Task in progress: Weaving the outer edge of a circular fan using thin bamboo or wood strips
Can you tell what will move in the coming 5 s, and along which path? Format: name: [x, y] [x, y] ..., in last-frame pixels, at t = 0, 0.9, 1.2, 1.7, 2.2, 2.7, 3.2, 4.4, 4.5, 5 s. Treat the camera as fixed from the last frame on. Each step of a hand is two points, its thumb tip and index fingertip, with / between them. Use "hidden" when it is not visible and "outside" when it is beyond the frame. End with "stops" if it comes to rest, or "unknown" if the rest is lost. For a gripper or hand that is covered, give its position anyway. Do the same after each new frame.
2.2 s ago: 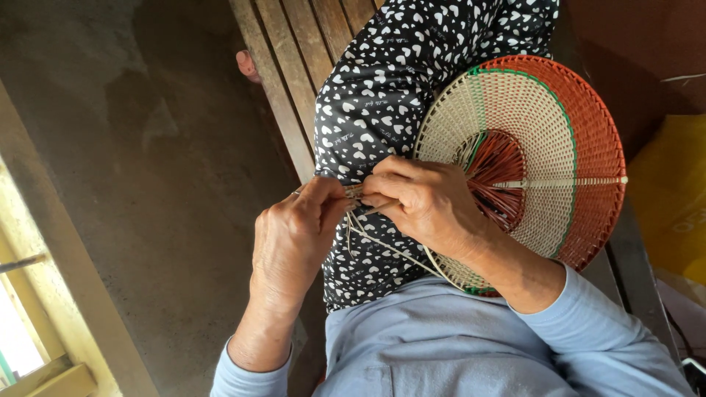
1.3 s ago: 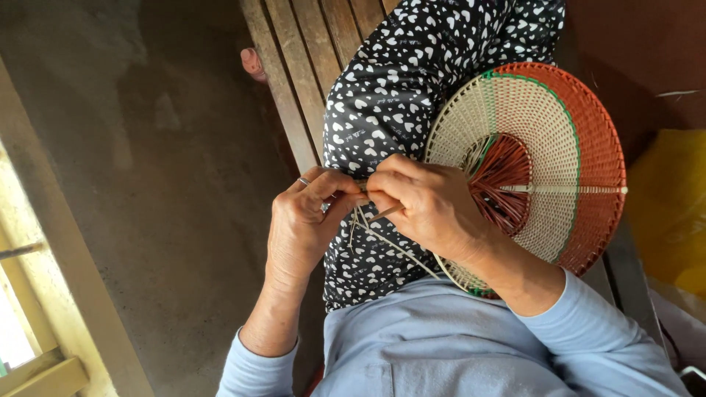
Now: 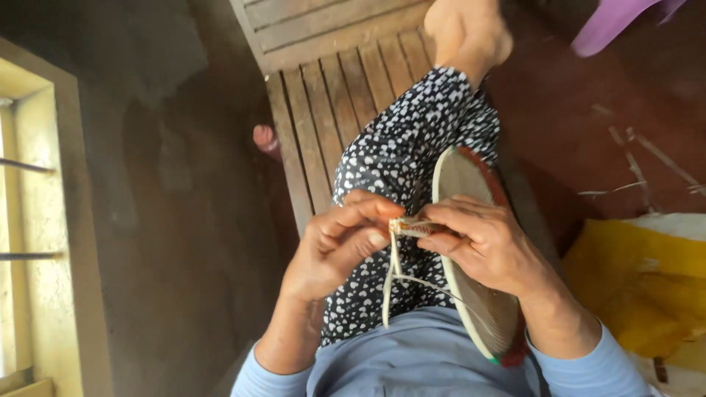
round woven red and cream fan: [479, 256] [451, 250] [421, 238] [413, 219] [420, 210] [444, 207] [449, 214] [444, 227] stops
left hand: [385, 233]/[396, 213] [308, 228]/[317, 204] [306, 189]/[313, 175] [343, 190]/[361, 174] [341, 179]/[388, 193] [369, 177]/[415, 196] [392, 224]/[412, 206] [419, 226]/[434, 208] [422, 226]/[439, 210] [415, 224]/[432, 208]
right hand: [419, 238]/[417, 221] [342, 217]/[332, 210] [337, 201]/[325, 181] [406, 197]/[399, 179] [387, 235]/[369, 222] [416, 236]/[404, 225] [401, 262]/[402, 252] [420, 287]/[442, 268] [435, 257]/[441, 263] [460, 264]/[444, 269]

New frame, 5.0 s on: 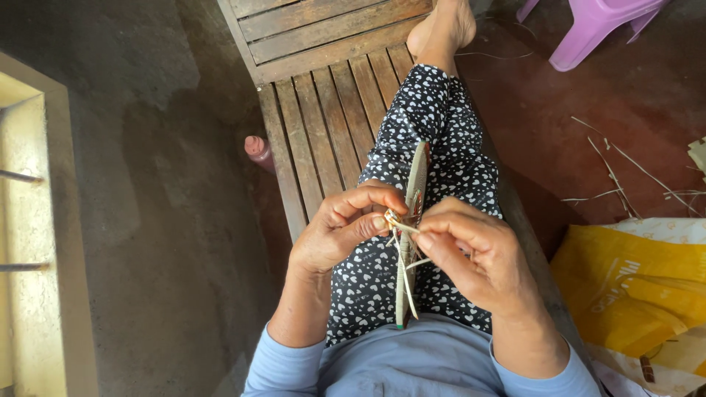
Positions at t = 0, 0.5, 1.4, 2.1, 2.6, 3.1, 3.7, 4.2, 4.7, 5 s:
round woven red and cream fan: [411, 223] [413, 221] [407, 216] [368, 214] [350, 205] [349, 205] [347, 204] [348, 205] [348, 203] [343, 202]
left hand: [389, 218]/[401, 206] [387, 228]/[394, 208] [356, 225]/[361, 211] [267, 226]/[265, 227] [246, 236]/[244, 235] [256, 238]/[260, 228] [250, 234]/[265, 228] [261, 242]/[267, 227] [274, 241]/[275, 226] [289, 244]/[284, 228]
right hand: [423, 239]/[412, 245] [395, 247]/[387, 251] [380, 239]/[370, 240] [300, 237]/[300, 224] [270, 232]/[256, 226] [273, 227]/[259, 222] [279, 227]/[265, 225] [281, 228]/[266, 224] [290, 227]/[272, 223] [301, 232]/[286, 227]

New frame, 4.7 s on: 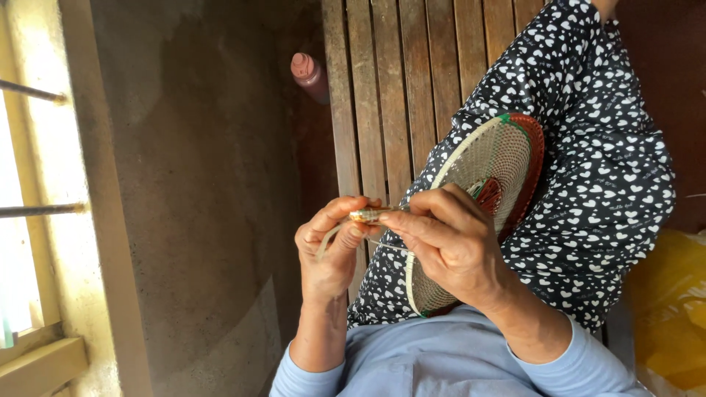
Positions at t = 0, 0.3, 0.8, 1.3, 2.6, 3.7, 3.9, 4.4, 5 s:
round woven red and cream fan: [479, 201] [482, 204] [505, 212] [514, 217] [481, 199] [477, 196] [479, 195] [479, 195] [484, 202]
thin brown pointed weaving tool: hidden hidden hidden [491, 329] hidden [428, 238] [430, 236] [429, 238] [434, 274]
left hand: [361, 224]/[362, 203] [388, 239]/[382, 215] [421, 266]/[419, 236] [438, 269]/[441, 242] [356, 213]/[358, 203] [365, 224]/[372, 219] [363, 222]/[373, 218] [379, 241]/[369, 216] [374, 234]/[388, 221]
right hand: [398, 222]/[379, 214] [416, 235]/[402, 228] [428, 288]/[422, 273] [457, 290]/[439, 285] [409, 233]/[410, 216] [408, 219]/[410, 222] [409, 218]/[410, 219] [405, 218]/[408, 220] [419, 229]/[388, 217]

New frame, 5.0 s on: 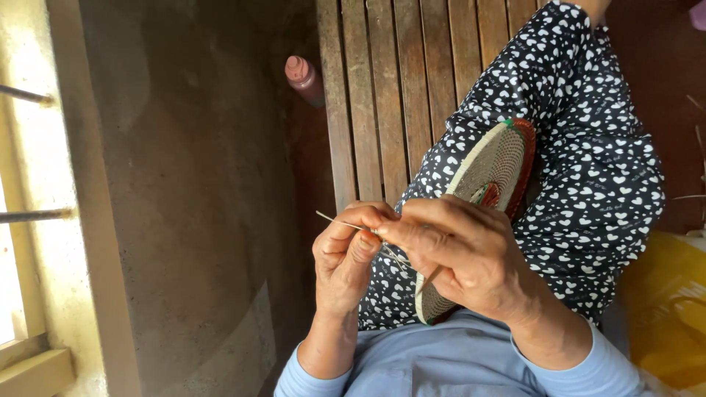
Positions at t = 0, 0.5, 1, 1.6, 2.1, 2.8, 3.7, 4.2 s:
thin brown pointed weaving tool: [429, 278] [437, 282] [427, 284] [455, 277] [433, 277] [435, 291] [403, 297] [408, 290]
left hand: [369, 238]/[383, 225] [373, 239]/[388, 226] [373, 238]/[389, 226] [361, 232]/[384, 227] [381, 255]/[380, 225] [378, 245]/[382, 227] [361, 241]/[363, 219] [358, 234]/[362, 218]
right hand: [414, 233]/[383, 221] [404, 247]/[398, 234] [413, 236]/[409, 236] [429, 241]/[424, 232] [405, 239]/[405, 236] [416, 240]/[390, 256] [408, 241]/[367, 234] [401, 246]/[366, 231]

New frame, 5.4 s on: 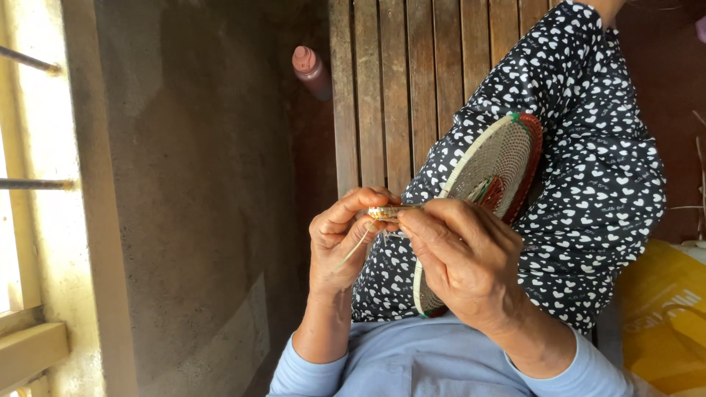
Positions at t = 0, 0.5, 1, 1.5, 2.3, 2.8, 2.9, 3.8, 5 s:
round woven red and cream fan: [481, 201] [482, 203] [483, 202] [486, 200] [486, 200] [486, 202] [486, 201] [488, 207] [499, 209]
left hand: [373, 221]/[382, 200] [375, 221]/[382, 202] [376, 220]/[381, 196] [371, 216]/[378, 195] [370, 215]/[374, 193] [368, 208]/[372, 193] [369, 209]/[371, 193] [375, 217]/[375, 197] [396, 222]/[391, 197]
right hand: [415, 222]/[402, 214] [411, 220]/[399, 218] [419, 215]/[396, 211] [417, 214]/[403, 206] [410, 215]/[396, 198] [399, 208]/[391, 204] [398, 209]/[390, 203] [403, 216]/[392, 212] [415, 225]/[410, 217]

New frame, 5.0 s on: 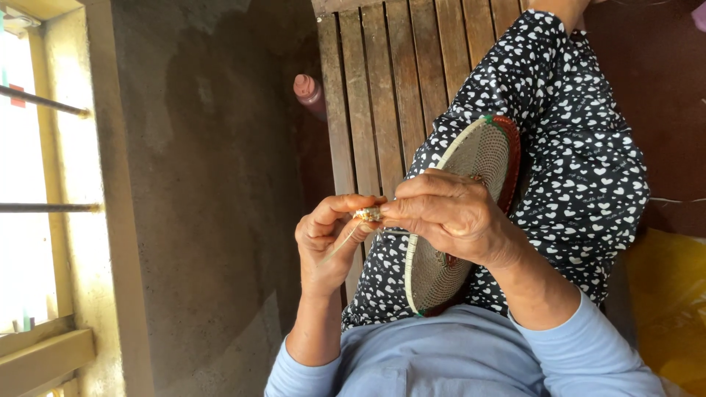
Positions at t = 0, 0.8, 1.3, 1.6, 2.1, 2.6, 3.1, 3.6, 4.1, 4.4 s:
left hand: [375, 222]/[369, 200] [371, 239]/[376, 233] [350, 241]/[342, 239] [355, 236]/[342, 234] [364, 244]/[351, 233] [353, 235]/[348, 230] [346, 231]/[339, 230] [345, 231]/[339, 235] [344, 227]/[341, 235] [347, 226]/[348, 229]
right hand: [385, 222]/[379, 214] [384, 226]/[380, 219] [375, 223]/[370, 216] [371, 226]/[363, 221] [368, 230]/[361, 227] [372, 225]/[366, 218] [373, 221]/[378, 221] [371, 220]/[380, 221] stops

